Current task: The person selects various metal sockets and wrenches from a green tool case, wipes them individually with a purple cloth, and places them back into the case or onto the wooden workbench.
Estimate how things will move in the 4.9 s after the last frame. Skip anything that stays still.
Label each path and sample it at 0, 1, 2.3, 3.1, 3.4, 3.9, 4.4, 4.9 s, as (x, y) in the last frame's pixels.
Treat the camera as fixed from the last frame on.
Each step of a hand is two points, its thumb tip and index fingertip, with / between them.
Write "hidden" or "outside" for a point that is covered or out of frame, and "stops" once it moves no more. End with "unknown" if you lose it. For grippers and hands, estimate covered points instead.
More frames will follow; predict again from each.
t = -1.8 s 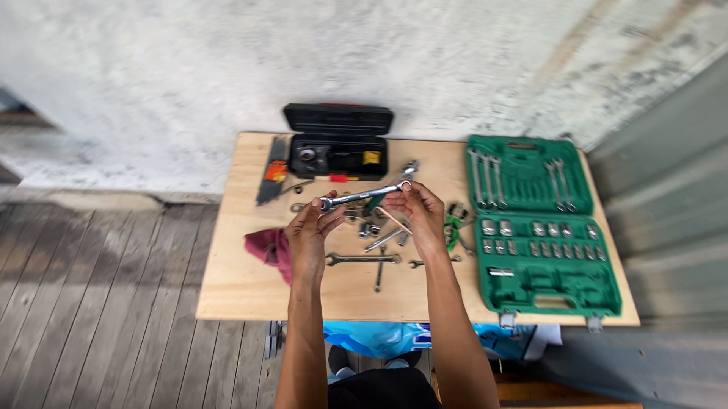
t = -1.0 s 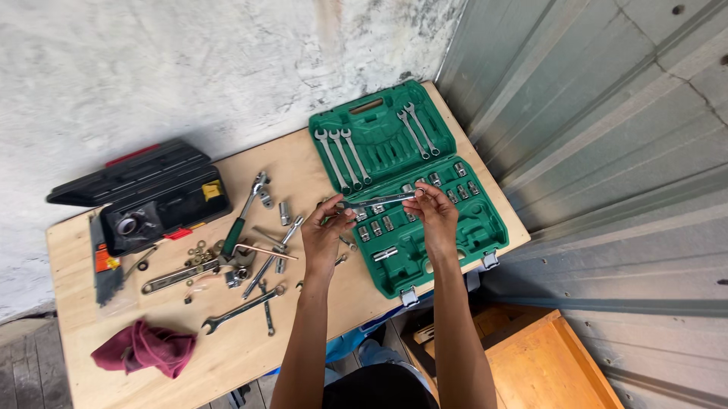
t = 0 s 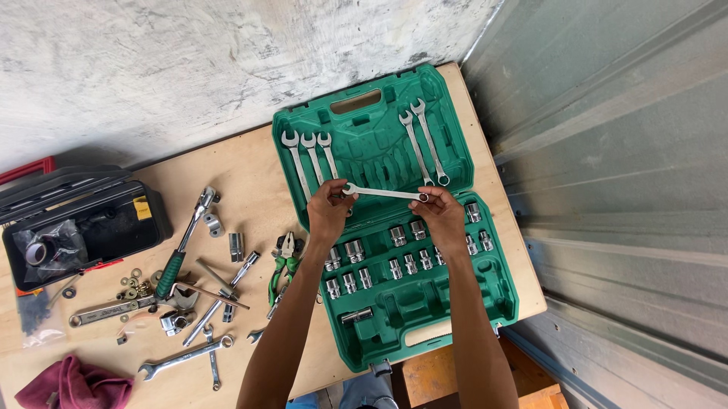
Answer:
silver combination wrench: (386, 193) (395, 146) (356, 173) stops
left hand: (355, 194)/(346, 180) (384, 119)/(380, 110) (349, 155)/(350, 139) (352, 155)/(355, 128) (355, 156)/(341, 122) (280, 187)/(274, 181) (178, 245)/(173, 242) (212, 275)/(211, 268)
right hand: (415, 201)/(419, 189) (409, 183)/(413, 182) (358, 204)/(366, 187) (363, 200)/(362, 195) (365, 205)/(365, 196) (346, 217)/(344, 209) (258, 257)/(254, 251) (255, 277)/(249, 263)

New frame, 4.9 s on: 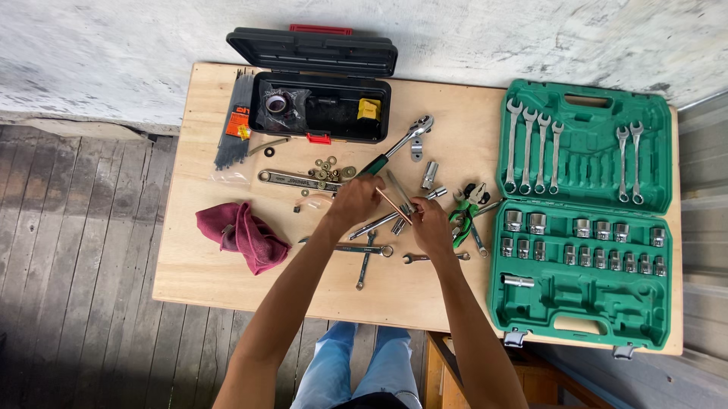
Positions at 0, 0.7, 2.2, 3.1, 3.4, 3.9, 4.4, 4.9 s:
purple cloth: (242, 234) (242, 234) (242, 234) (229, 244) (233, 235) (393, 211) (502, 252) (504, 219)
chrome extension bar with sliding T adapter: (391, 216) (391, 216) (413, 212) (160, 243) (146, 235) (278, 182) (401, 160) (508, 113)
thin copper rod: (394, 206) (413, 192) (395, 192) stops
left hand: (377, 195)/(381, 188) (388, 190)/(388, 189) (404, 221)/(402, 217) (156, 259)/(159, 258) (146, 253)/(152, 255) (321, 186)/(303, 175) (454, 193)/(429, 180) (501, 164)/(474, 149)
right hand: (414, 214)/(412, 200) (423, 215)/(432, 197) (430, 213)/(428, 201) (233, 235)/(257, 233) (269, 213)/(264, 209) (428, 187)/(427, 176) (560, 241)/(562, 213) (535, 223)/(527, 219)

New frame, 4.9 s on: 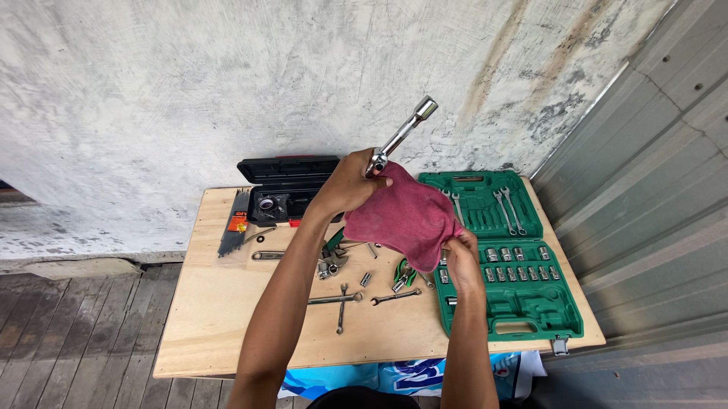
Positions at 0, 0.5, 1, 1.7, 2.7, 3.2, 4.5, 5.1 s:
purple cloth: (404, 215) (398, 211) (392, 231) (412, 204) (406, 213) (418, 212) (429, 209) (409, 226)
chrome extension bar with sliding T adapter: (382, 157) (403, 156) (372, 165) (392, 211) (385, 224) (372, 226) (385, 225) (382, 218)
left hand: (389, 182)/(373, 176) (399, 183)/(389, 175) (381, 200)/(370, 189) (390, 211)/(395, 209) (378, 233)/(374, 223) (368, 229)/(364, 231) (379, 233)/(374, 228) (386, 232)/(375, 212)
right hand: (448, 241)/(442, 238) (410, 223)/(412, 204) (429, 224)/(419, 214) (402, 210)/(407, 193) (403, 227)/(398, 198) (409, 222)/(407, 197) (403, 223)/(402, 198) (432, 214)/(421, 215)

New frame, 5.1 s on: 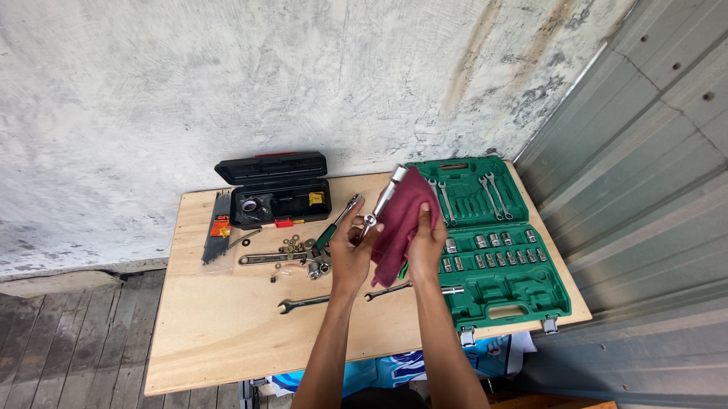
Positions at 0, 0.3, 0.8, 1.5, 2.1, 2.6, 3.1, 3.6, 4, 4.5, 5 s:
purple cloth: (404, 220) (388, 192) (369, 194) (463, 198) (404, 211) (418, 219) (404, 227) (406, 235) (414, 211) stops
chrome extension bar with sliding T adapter: (375, 214) (366, 183) (348, 190) (344, 214) (348, 218) (352, 219) (360, 214) (365, 227) (357, 225) (361, 223) (348, 222)
left hand: (380, 228)/(368, 208) (358, 210)/(375, 194) (349, 205)/(366, 192) (333, 211)/(334, 205) (346, 215)/(348, 208) (333, 214)/(336, 212) (339, 208)/(348, 206) (347, 223)/(359, 214) (344, 219)/(357, 216) (344, 220)/(355, 213) (326, 217)/(338, 209)
right hand: (425, 206)/(413, 208) (374, 219)/(375, 191) (376, 226)/(367, 196) (463, 216)/(460, 204) (370, 229)/(375, 200) (433, 207)/(429, 203) (424, 208)/(423, 206) (430, 202)/(423, 204) (368, 227)/(372, 203) (380, 220)/(385, 198) (443, 202)/(433, 194)

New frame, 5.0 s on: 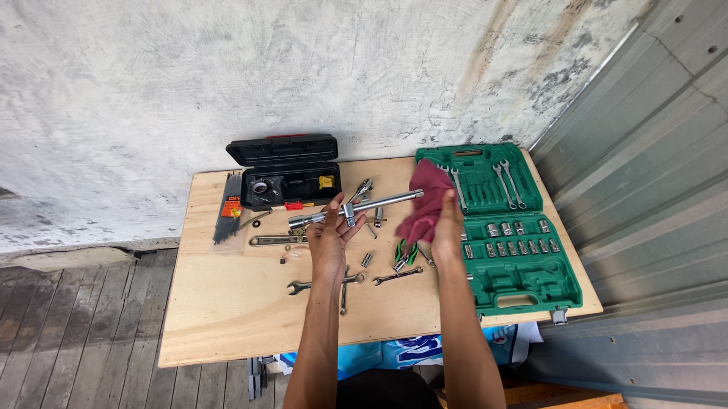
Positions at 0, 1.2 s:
purple cloth: (427, 201) (414, 193)
right hand: (452, 190)/(442, 182) (397, 210)/(401, 182)

